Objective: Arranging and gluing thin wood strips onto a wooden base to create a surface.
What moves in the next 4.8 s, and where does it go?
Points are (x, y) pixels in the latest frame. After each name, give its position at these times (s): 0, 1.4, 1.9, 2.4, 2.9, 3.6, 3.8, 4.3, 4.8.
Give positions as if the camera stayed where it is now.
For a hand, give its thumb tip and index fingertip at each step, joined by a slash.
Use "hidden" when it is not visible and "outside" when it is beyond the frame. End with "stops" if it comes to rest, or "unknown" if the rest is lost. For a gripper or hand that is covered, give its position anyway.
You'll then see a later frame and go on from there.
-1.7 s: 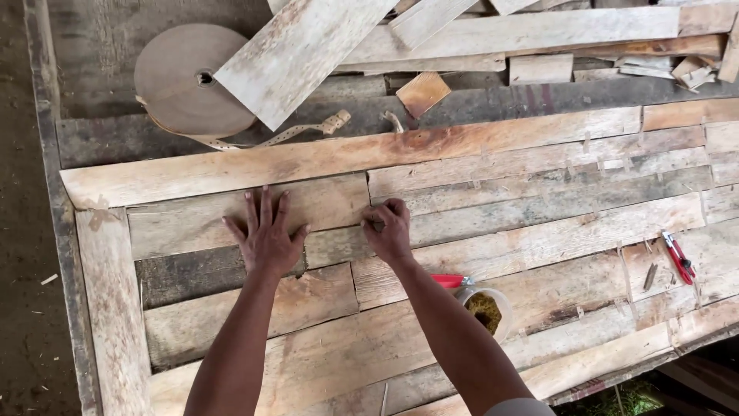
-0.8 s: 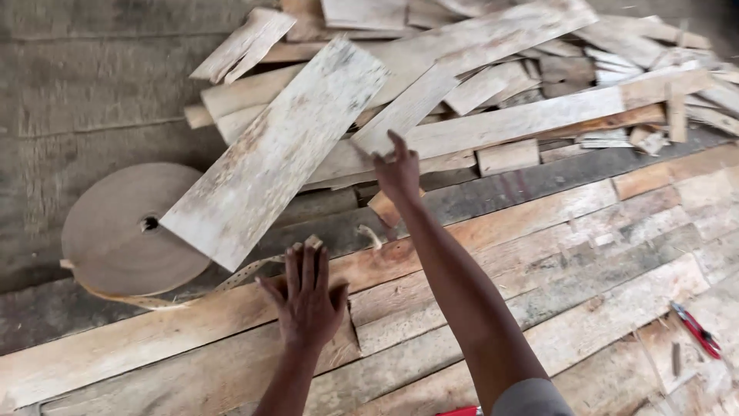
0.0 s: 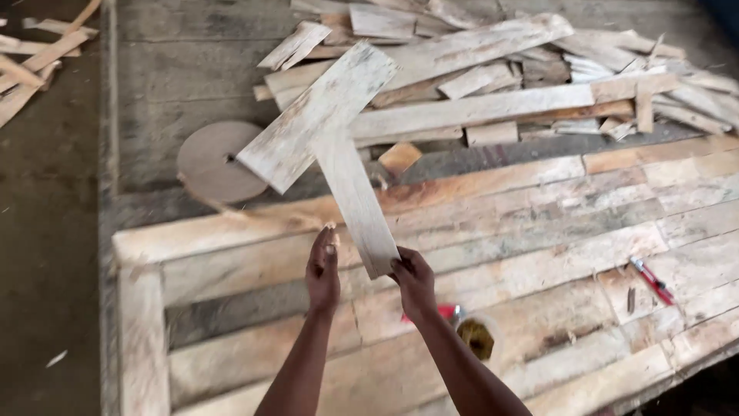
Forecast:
short pale wood veneer strip: (356, 203) (266, 349) (244, 310) (240, 311) (240, 309) (248, 307) stops
left hand: (329, 243)/(328, 223) (182, 367)/(180, 354) (166, 342)/(172, 329) (172, 338)/(168, 324) (247, 332)/(228, 298) (262, 320)/(245, 287) stops
right hand: (392, 260)/(395, 249) (339, 349)/(345, 334) (317, 307)/(321, 290) (310, 306)/(313, 291) (310, 308)/(312, 292) (318, 304)/(315, 290) (317, 304)/(304, 284) (325, 286)/(322, 267) (342, 276)/(344, 259)

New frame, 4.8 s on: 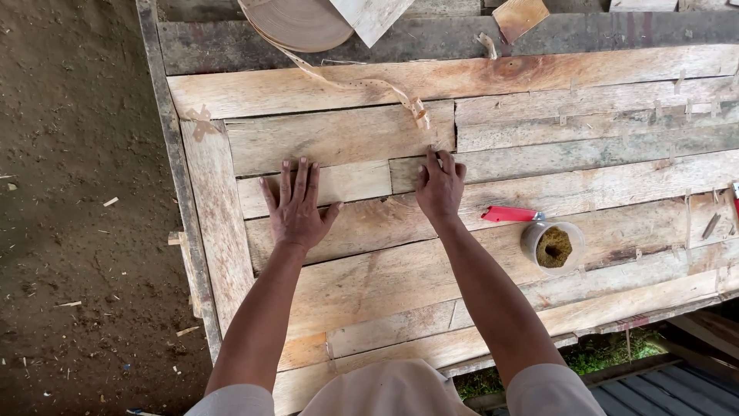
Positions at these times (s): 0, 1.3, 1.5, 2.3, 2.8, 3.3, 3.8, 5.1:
short pale wood veneer strip: (323, 184) (324, 185) (324, 184) (322, 186) (318, 184) (310, 190) stops
strip of perforated brown paper tape: (375, 83) (375, 83) (375, 83) (375, 83) (375, 83) (340, 158) (349, 158) (365, 166)
left hand: (338, 203)/(315, 165) (340, 206)/(322, 167) (339, 207)/(320, 167) (337, 204)/(320, 164) (333, 204)/(312, 162) (337, 266)/(323, 231) (337, 266)/(324, 231) (350, 201)/(345, 186)
right hand: (422, 165)/(428, 146) (421, 178)/(427, 148) (420, 177)/(427, 149) (395, 143)/(418, 111) (414, 149)/(444, 106) (383, 255)/(389, 221) (383, 256)/(403, 217) (429, 215)/(425, 206)

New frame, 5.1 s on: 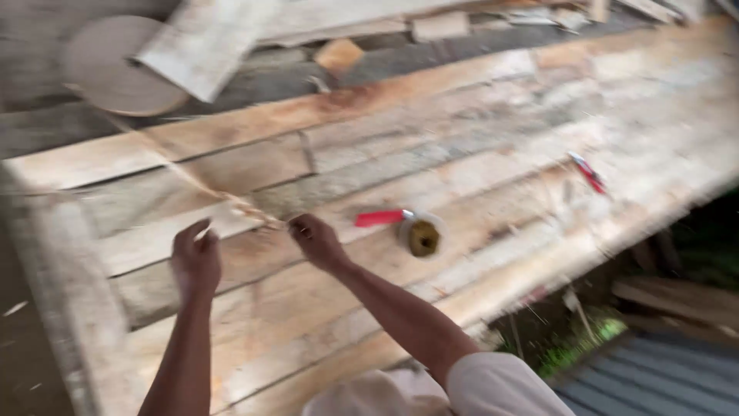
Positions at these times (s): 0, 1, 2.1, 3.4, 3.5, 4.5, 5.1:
strip of perforated brown paper tape: (225, 199) (155, 138) (400, 302) (466, 273) (463, 269) (446, 261) (476, 264)
left hand: (212, 231)/(206, 220) (157, 133)/(148, 136) (394, 283)/(393, 281) (466, 259)/(450, 272) (466, 263)/(457, 269) (432, 240)/(432, 241) (471, 270)/(470, 271)
right hand: (292, 229)/(291, 223) (154, 139)/(161, 145) (406, 300)/(402, 287) (464, 277)/(457, 269) (462, 278)/(458, 270) (486, 284)/(472, 272) (501, 256)/(462, 257)

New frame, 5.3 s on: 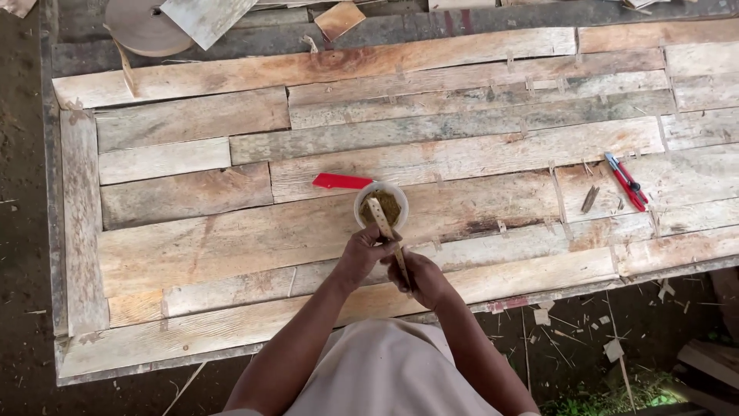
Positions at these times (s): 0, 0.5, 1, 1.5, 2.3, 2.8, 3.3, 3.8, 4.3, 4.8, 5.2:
strip of perforated brown paper tape: (389, 237) (370, 233) (370, 213) (358, 203) (378, 202) (390, 233) (417, 247) (453, 249) (394, 220) (312, 186) (277, 127)
left hand: (399, 242)/(397, 239) (341, 209)/(349, 209) (334, 200)/(336, 186) (377, 248)/(375, 218) (376, 246)/(376, 222) (368, 246)/(376, 223) (375, 245)/(389, 224) (390, 244)/(399, 220) (369, 201)/(358, 200) (289, 151)/(286, 149) (267, 94)/(266, 93)
right hand: (404, 249)/(387, 261) (396, 250)/(396, 256) (386, 226)/(393, 231) (382, 223)/(385, 224) (386, 231)/(389, 229) (399, 242)/(404, 242) (434, 262)/(439, 261) (477, 276)/(484, 274) (414, 249)/(417, 245) (330, 220)/(334, 218) (282, 155)/(286, 162)

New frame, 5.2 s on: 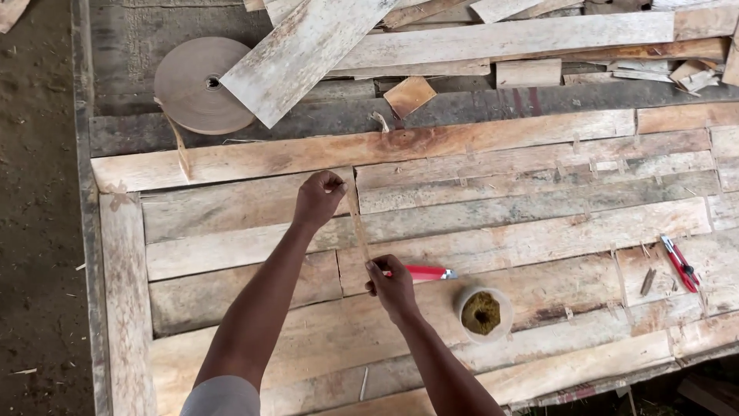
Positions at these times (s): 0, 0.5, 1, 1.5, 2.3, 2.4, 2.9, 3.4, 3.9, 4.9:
strip of perforated brown paper tape: (358, 225) (355, 218) (358, 206) (359, 203) (358, 204) (358, 205) (360, 201) (360, 199) (362, 203) (362, 217)
left hand: (344, 186)/(343, 184) (342, 180)/(338, 179) (347, 168)/(344, 164) (349, 164)/(343, 164) (348, 165)/(344, 166) (349, 164)/(344, 165) (344, 158)/(345, 161) (344, 157)/(344, 161) (358, 163)/(361, 148) (369, 212)/(377, 182)
right hand: (369, 262)/(370, 266) (361, 244)/(362, 249) (363, 234)/(363, 239) (364, 228)/(364, 234) stops

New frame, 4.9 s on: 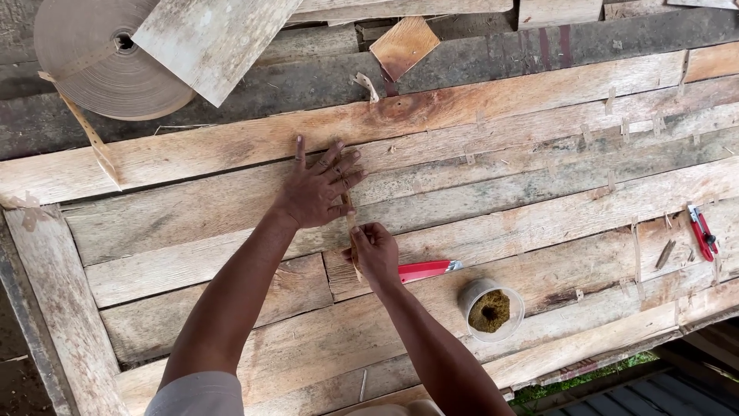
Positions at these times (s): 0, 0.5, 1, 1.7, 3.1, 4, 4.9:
strip of perforated brown paper tape: (351, 216) (352, 217) (353, 221) (356, 223) hidden (321, 282) (321, 282)
left hand: (358, 211)/(366, 171) (356, 200)/(367, 172) (358, 209)/(368, 171) (359, 211)/(369, 169) (298, 186)/(278, 151) (297, 187)/(276, 149) (288, 169)/(258, 139)
right hand: (356, 227)/(354, 235) (356, 228)/(354, 235) (352, 231)/(352, 235) (360, 230)/(362, 230) (338, 260)/(337, 257) (346, 169)/(347, 115) (323, 196)/(333, 143)

